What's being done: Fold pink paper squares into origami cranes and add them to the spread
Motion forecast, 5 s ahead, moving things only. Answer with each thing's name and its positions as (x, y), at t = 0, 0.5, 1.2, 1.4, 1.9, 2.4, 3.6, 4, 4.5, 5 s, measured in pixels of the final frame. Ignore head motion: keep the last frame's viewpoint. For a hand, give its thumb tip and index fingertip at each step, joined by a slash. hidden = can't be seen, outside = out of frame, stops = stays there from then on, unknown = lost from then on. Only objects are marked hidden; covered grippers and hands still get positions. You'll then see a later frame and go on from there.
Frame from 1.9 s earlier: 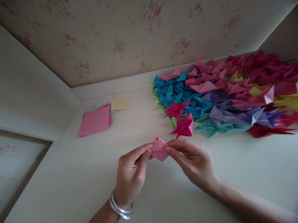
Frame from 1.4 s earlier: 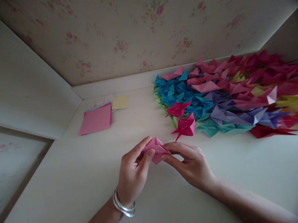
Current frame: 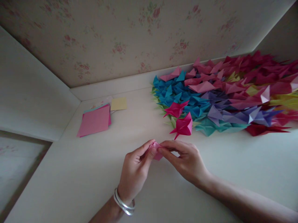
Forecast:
light pink origami boat: (157, 151) (158, 157) (165, 155) (159, 152) (159, 154) (161, 158) (162, 160) (160, 158) (160, 151) (157, 154)
left hand: (156, 149)/(157, 140) (154, 147)/(156, 141) (154, 159)/(166, 148) (155, 156)/(162, 155) (154, 152)/(159, 164) (154, 155)/(161, 153) (153, 156)/(158, 153) (155, 159)/(156, 149) (156, 154)/(162, 151) (157, 157)/(162, 153)
right hand: (160, 150)/(157, 150) (160, 149)/(158, 155) (165, 142)/(162, 146) (167, 141)/(164, 157) (164, 150)/(163, 158) (166, 153)/(161, 158) (172, 153)/(169, 153) (171, 161)/(168, 154) (164, 152)/(163, 155) (161, 157)/(159, 161)

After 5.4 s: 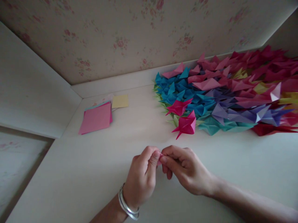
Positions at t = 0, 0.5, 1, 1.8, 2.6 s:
light pink origami boat: (160, 157) (161, 148) (162, 148) (162, 143) (160, 146)
left hand: (159, 152)/(163, 161) (157, 151)/(165, 152) (156, 150)/(162, 147) (155, 147)/(159, 148) (148, 143)/(150, 143)
right hand: (160, 156)/(161, 165) (162, 150)/(161, 156) (162, 150)/(160, 153) (173, 147)/(165, 139) (170, 143)/(167, 146)

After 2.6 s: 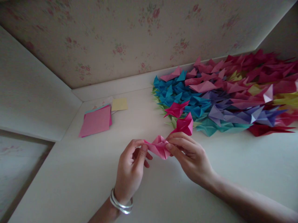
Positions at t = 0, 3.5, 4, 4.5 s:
light pink origami boat: (158, 147) (220, 96) stops
light pink paper sheet: (96, 122) (96, 122) (97, 120) (90, 116)
left hand: (147, 145)/(149, 145) (140, 141)/(142, 140) (102, 128)/(107, 124) (85, 121)/(88, 116)
right hand: (167, 145)/(165, 148) (233, 98)/(229, 105) unknown

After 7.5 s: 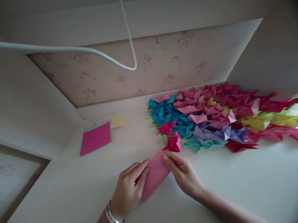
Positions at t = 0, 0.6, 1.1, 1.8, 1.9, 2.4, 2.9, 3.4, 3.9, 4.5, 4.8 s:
left hand: (147, 170)/(153, 161) (145, 166)/(149, 157) (143, 166)/(147, 155) (144, 166)/(144, 153) (145, 166)/(146, 155) (142, 167)/(146, 158) (143, 167)/(147, 157) (142, 168)/(146, 157) (144, 169)/(149, 158) stops
right hand: (163, 156)/(162, 164) (161, 156)/(158, 159) (163, 152)/(160, 154) (165, 151)/(164, 164) (165, 152)/(163, 164) (165, 154)/(161, 166) (161, 155)/(161, 168) (162, 154)/(162, 168) (161, 158)/(162, 168) (163, 153)/(163, 167) (165, 151)/(164, 166)

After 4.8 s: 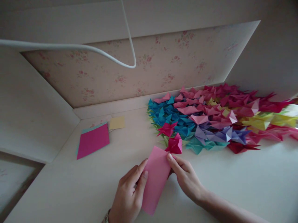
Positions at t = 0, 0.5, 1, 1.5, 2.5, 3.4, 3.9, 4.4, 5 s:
light pink paper sheet: (156, 178) (155, 178) (154, 178) (154, 179) (152, 174) (149, 169) (155, 176) (148, 171) (152, 171)
left hand: (146, 174)/(151, 161) (146, 174)/(150, 161) (145, 173)/(149, 161) (144, 173)/(149, 160) (140, 171)/(143, 158) (138, 170)/(138, 156) (145, 173)/(148, 159) (140, 166)/(142, 158) (140, 175)/(143, 169)
right hand: (166, 154)/(165, 169) (165, 155)/(167, 170) (166, 155)/(164, 172) (168, 152)/(166, 170) (156, 171)/(158, 189) (150, 197)/(151, 206) (167, 153)/(166, 170) (163, 174)/(156, 160) (163, 170)/(159, 166)

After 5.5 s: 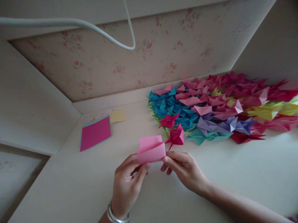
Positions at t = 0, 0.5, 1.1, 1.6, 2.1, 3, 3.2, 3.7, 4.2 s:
light pink paper sheet: (151, 151) (153, 149) (152, 150) (154, 152) (152, 155) (153, 158) (152, 156) stops
left hand: (148, 164)/(151, 166) (148, 162)/(148, 161) (148, 159)/(146, 152) (151, 162)/(151, 159) (155, 163)/(157, 164) (155, 165)/(158, 167) (154, 164)/(157, 169) (151, 159)/(155, 165) (154, 161)/(157, 167)
right hand: (162, 159)/(160, 165) (163, 154)/(163, 160) (163, 153)/(163, 150) (163, 153)/(157, 154) (161, 155)/(160, 165) (161, 154)/(160, 165) (157, 165)/(154, 164) (161, 154)/(159, 164) (158, 160)/(154, 159)

